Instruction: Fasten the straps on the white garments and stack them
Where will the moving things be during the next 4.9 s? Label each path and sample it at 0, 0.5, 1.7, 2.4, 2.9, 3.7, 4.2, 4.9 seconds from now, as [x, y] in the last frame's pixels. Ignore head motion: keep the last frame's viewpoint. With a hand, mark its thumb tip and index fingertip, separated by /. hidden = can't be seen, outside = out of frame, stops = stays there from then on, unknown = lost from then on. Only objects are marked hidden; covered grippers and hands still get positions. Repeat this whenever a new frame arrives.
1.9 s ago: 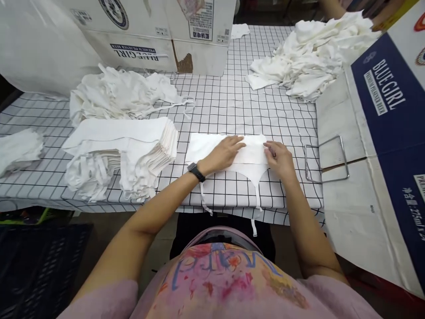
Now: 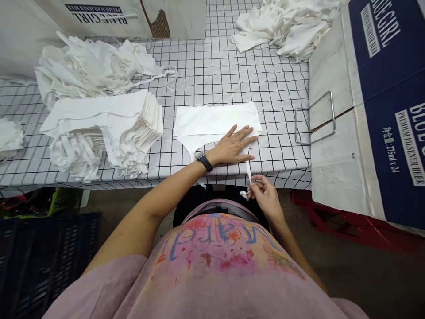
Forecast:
left hand: [256, 160]/[262, 139] [256, 160]/[260, 139] [257, 161]/[261, 139] [256, 160]/[258, 138] [227, 135]/[232, 131] [230, 131]/[228, 136] [228, 131]/[228, 136] [233, 131]/[233, 135]
right hand: [248, 182]/[250, 180] [256, 179]/[253, 178] [270, 229]/[261, 215] [278, 212]/[267, 204] [255, 171]/[253, 170] [241, 138]/[241, 141] [237, 133]/[238, 137] [230, 130]/[233, 136]

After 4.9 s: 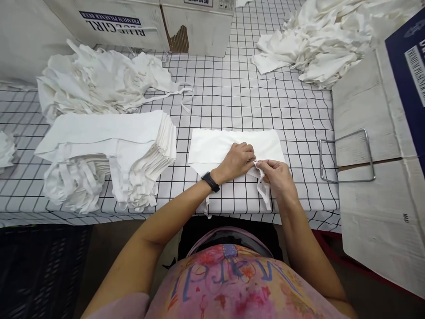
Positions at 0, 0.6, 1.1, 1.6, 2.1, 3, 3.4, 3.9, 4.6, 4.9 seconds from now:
white camisole with thin straps: [236, 153] [233, 151] [231, 151] [230, 151] [230, 151] [230, 152] [233, 155] [243, 163] [236, 166] [237, 164]
left hand: [254, 159]/[253, 163] [254, 159]/[253, 166] [256, 159]/[253, 166] [254, 157]/[253, 166] [253, 157]/[252, 167] [253, 158]/[252, 166] [254, 159]/[251, 166] [212, 172]/[213, 173] [194, 197]/[209, 189] [198, 200]/[209, 190]
right hand: [255, 162]/[257, 169] [257, 160]/[257, 163] [254, 164]/[259, 168] [255, 162]/[263, 168] [255, 161]/[260, 164] [253, 169]/[256, 172] [266, 210]/[263, 206] [252, 226]/[249, 222] [218, 240]/[225, 252] [224, 224]/[227, 219]

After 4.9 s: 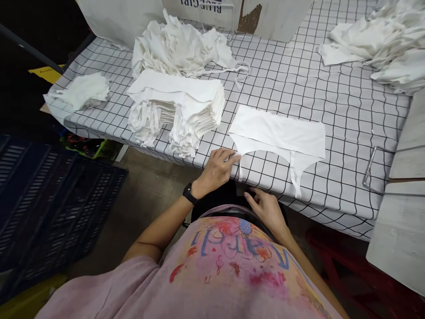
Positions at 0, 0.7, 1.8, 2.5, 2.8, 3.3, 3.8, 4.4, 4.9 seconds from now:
white camisole with thin straps: [278, 138] [276, 137] [276, 141] [275, 147] [277, 148] [277, 143] [278, 138] [279, 133] [280, 132]
left hand: [228, 164]/[240, 159] [235, 187]/[236, 178] [235, 189]/[234, 189] [238, 185]/[234, 188] [239, 186]/[234, 189] [240, 187]/[234, 195] [252, 179]/[254, 180] [249, 166]/[249, 168] [249, 148]/[251, 148]
right hand: [244, 193]/[245, 193] [238, 166]/[238, 171] [232, 192]/[231, 189] [245, 215]/[243, 219] [256, 222]/[249, 217] [260, 198]/[252, 187] [250, 179]/[246, 179] [247, 167]/[248, 170] [252, 154]/[251, 159]

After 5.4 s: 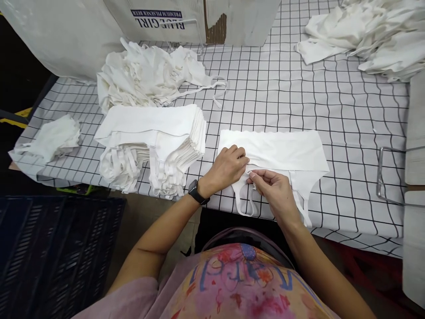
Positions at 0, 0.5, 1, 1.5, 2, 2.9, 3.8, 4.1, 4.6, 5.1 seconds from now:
left hand: [244, 163]/[245, 164] [249, 160]/[248, 161] [248, 160]/[245, 167] [247, 159]/[244, 167] [247, 159]/[244, 168] [230, 158]/[241, 161] [248, 181]/[250, 160] [241, 177]/[237, 154] [255, 158]/[250, 138] [226, 137]/[225, 123]
right hand: [248, 172]/[247, 174] [248, 162]/[246, 167] [247, 163]/[248, 170] [248, 164]/[250, 172] [252, 161]/[254, 169] [299, 162]/[304, 150] [250, 240]/[240, 228] [307, 188]/[305, 172] [293, 146]/[302, 129] [308, 139]/[316, 133]

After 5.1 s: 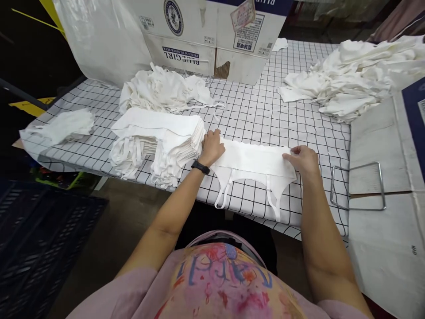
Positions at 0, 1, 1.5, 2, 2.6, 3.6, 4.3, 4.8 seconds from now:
white camisole with thin straps: [254, 162] [255, 179] [246, 199] [34, 264] [143, 127] [154, 124] [134, 117] [132, 118]
left hand: [220, 144]/[221, 134] [208, 175]/[214, 177] [199, 184]/[200, 185] outside [117, 109]/[116, 109] [131, 114]/[128, 111] [154, 117]/[156, 114] [158, 110]/[160, 110]
right hand: [283, 154]/[289, 151] [298, 192]/[304, 182] unknown

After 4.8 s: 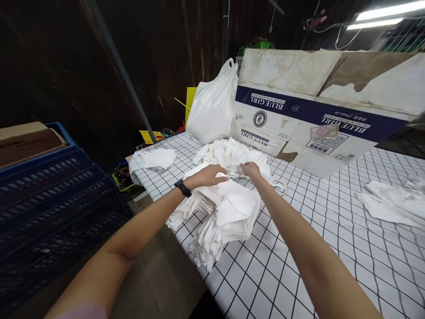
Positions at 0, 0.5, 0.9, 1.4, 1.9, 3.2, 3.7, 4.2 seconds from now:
white camisole with thin straps: hidden [239, 168] [255, 147] [353, 155] outside outside outside outside
left hand: [230, 178]/[229, 176] [244, 159]/[238, 158] [258, 122]/[251, 125] [353, 95]/[336, 104] outside outside/[423, 225] unknown
right hand: [240, 162]/[242, 162] [244, 157]/[245, 158] [278, 130]/[281, 132] outside/[424, 101] outside outside outside unknown

